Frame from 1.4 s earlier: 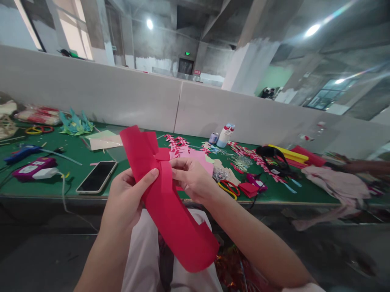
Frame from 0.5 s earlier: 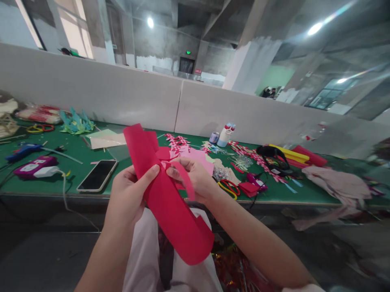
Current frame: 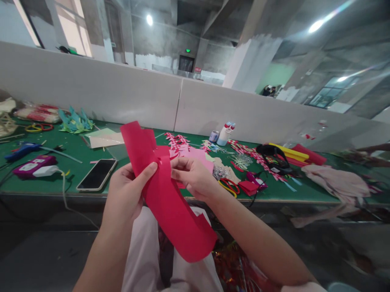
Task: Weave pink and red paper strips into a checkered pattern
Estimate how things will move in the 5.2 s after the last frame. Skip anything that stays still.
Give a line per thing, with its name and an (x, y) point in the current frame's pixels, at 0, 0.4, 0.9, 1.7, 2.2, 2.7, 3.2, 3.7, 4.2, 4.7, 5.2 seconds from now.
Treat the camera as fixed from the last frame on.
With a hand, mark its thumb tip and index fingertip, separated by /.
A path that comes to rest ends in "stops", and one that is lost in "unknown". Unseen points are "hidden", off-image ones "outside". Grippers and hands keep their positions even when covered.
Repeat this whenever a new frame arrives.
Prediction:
red paper sheet: (166, 197) (163, 194) (163, 194) (161, 188) (160, 189) (159, 188) (156, 177) (156, 179) (157, 179) (155, 177) (154, 174)
left hand: (157, 162)/(153, 162) (157, 163)/(152, 163) (155, 161)/(150, 160) (152, 159)/(148, 158) (152, 159)/(147, 158) (151, 157)/(145, 156) (150, 157)/(148, 157) (168, 172)/(154, 163) (167, 171)/(152, 164) (165, 170)/(151, 162) (164, 168)/(150, 160)
right hand: (168, 172)/(169, 170) (170, 176)/(169, 171) (170, 174)/(170, 172) (170, 178)/(169, 173) (170, 179)/(171, 175) (169, 181)/(170, 177) (171, 179)/(170, 176) (173, 174)/(172, 172) (173, 180)/(174, 174) (173, 178)/(174, 175) (175, 181)/(176, 179)

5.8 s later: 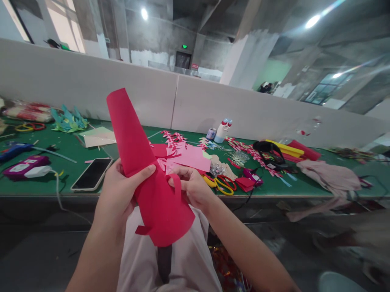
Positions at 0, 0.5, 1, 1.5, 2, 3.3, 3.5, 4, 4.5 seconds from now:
red paper sheet: (145, 169) (144, 167) (143, 166) (143, 165) (141, 165) (139, 170) (148, 168) (180, 192) (180, 195)
red paper strip: hidden hidden hidden hidden hidden hidden hidden (155, 176) (159, 192)
left hand: (156, 164)/(143, 158) (156, 164)/(143, 158) (154, 164)/(142, 158) (154, 163)/(141, 157) (154, 163)/(141, 156) (147, 162)/(135, 156) (147, 162)/(140, 159) (166, 179)/(167, 170) (167, 177)/(166, 177)
right hand: (169, 182)/(170, 178) (170, 186)/(170, 179) (170, 187)/(171, 182) (171, 188)/(172, 184) (172, 190)/(171, 185) (170, 190)/(168, 171) (173, 178)/(172, 165) (173, 174)/(170, 165) (172, 178)/(172, 170)

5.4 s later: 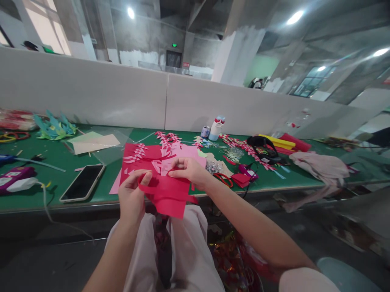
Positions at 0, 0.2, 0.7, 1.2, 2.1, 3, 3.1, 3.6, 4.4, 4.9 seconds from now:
red paper sheet: (171, 193) (175, 189) (190, 170) (201, 152) (201, 172) (192, 165) stops
red paper strip: (145, 187) (133, 188) (127, 189) (133, 186) (146, 184) (163, 186) (164, 185) (164, 181) (160, 183) (161, 184)
left hand: (151, 174)/(148, 173) (144, 175)/(139, 173) (137, 174)/(132, 175) (143, 172)/(138, 172) (153, 174)/(148, 173) (155, 182)/(159, 176) (158, 183)/(161, 178) (154, 181)/(155, 178) (142, 191)/(140, 193) (155, 185)/(161, 191)
right hand: (169, 176)/(173, 169) (185, 175)/(188, 170) (208, 157)/(212, 154) (205, 143)/(209, 144) (203, 184)/(202, 180) (197, 173)/(194, 173) (191, 177)/(188, 175) (171, 190)/(172, 192) (177, 177)/(179, 181) (174, 185)/(168, 185)

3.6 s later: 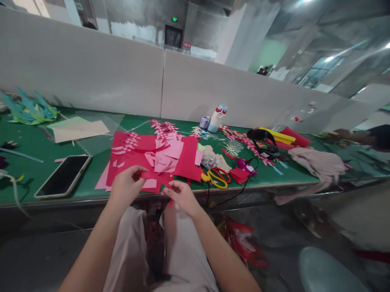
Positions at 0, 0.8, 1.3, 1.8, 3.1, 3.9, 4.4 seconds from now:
red paper strip: (155, 178) (151, 179) (152, 181) (148, 186) (156, 196) (161, 182) (161, 184)
left hand: (144, 177)/(146, 173) (130, 189)/(129, 190) (146, 181)/(153, 187) (136, 175)/(140, 175) (153, 188)/(157, 187) (162, 190)/(162, 192) (163, 193)/(162, 193)
right hand: (163, 188)/(165, 190) (171, 173)/(173, 177) (166, 182)/(161, 181) (163, 194)/(159, 195) (151, 180)/(156, 181) (166, 169)/(169, 171) (167, 169)/(171, 172)

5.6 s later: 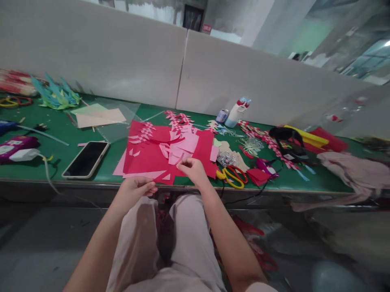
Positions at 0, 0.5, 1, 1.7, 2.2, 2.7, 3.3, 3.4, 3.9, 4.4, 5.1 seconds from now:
red paper strip: (163, 174) (147, 164) (146, 161) (147, 159) (142, 162) stops
pink paper strip: hidden hidden (163, 148) (166, 140) (157, 160) (147, 164) (153, 171) (152, 170) (166, 187) (165, 190) (161, 190)
left hand: (159, 182)/(156, 184) (137, 163)/(137, 157) (133, 160)/(131, 159) (143, 160)/(145, 163) (151, 155)/(153, 157) (140, 156)/(138, 156) (149, 164)/(145, 166) (152, 167)/(148, 169) (154, 178)/(153, 177) (156, 178)/(157, 180) (153, 182)/(152, 186)
right hand: (177, 164)/(178, 167) (162, 159)/(162, 161) (163, 160)/(163, 159) (172, 145)/(172, 146) (166, 167)/(168, 169) (168, 181)/(172, 179) (161, 184)/(161, 170) (158, 184)/(157, 170) (161, 179)/(164, 180) (154, 183)/(155, 183) (153, 181)/(152, 180)

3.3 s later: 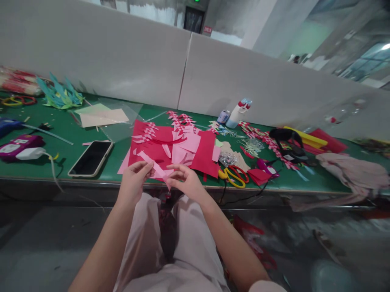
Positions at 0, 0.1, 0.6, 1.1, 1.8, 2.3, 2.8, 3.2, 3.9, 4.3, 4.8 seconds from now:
pink paper strip: (158, 170) (158, 169) (171, 186) (170, 189) (166, 188) (160, 172) (158, 173) (155, 170) (155, 173) (162, 167) (163, 166)
left hand: (155, 163)/(151, 166) (158, 166)/(153, 168) (159, 177)/(158, 176) (162, 177)/(162, 179) (159, 181)/(157, 184) (153, 162)/(151, 167) (149, 166)/(150, 169) (154, 166)/(153, 172) (158, 165)/(152, 172) (140, 163)/(138, 166) (137, 164)/(135, 166)
right hand: (167, 182)/(166, 169) (164, 182)/(163, 169) (166, 178)/(169, 179) (160, 182)/(160, 181) (158, 180)/(157, 179) (154, 164)/(154, 164) (155, 163)/(156, 164) (154, 159)/(156, 160) (157, 161)/(154, 157) (166, 157)/(164, 157) (168, 156)/(167, 156)

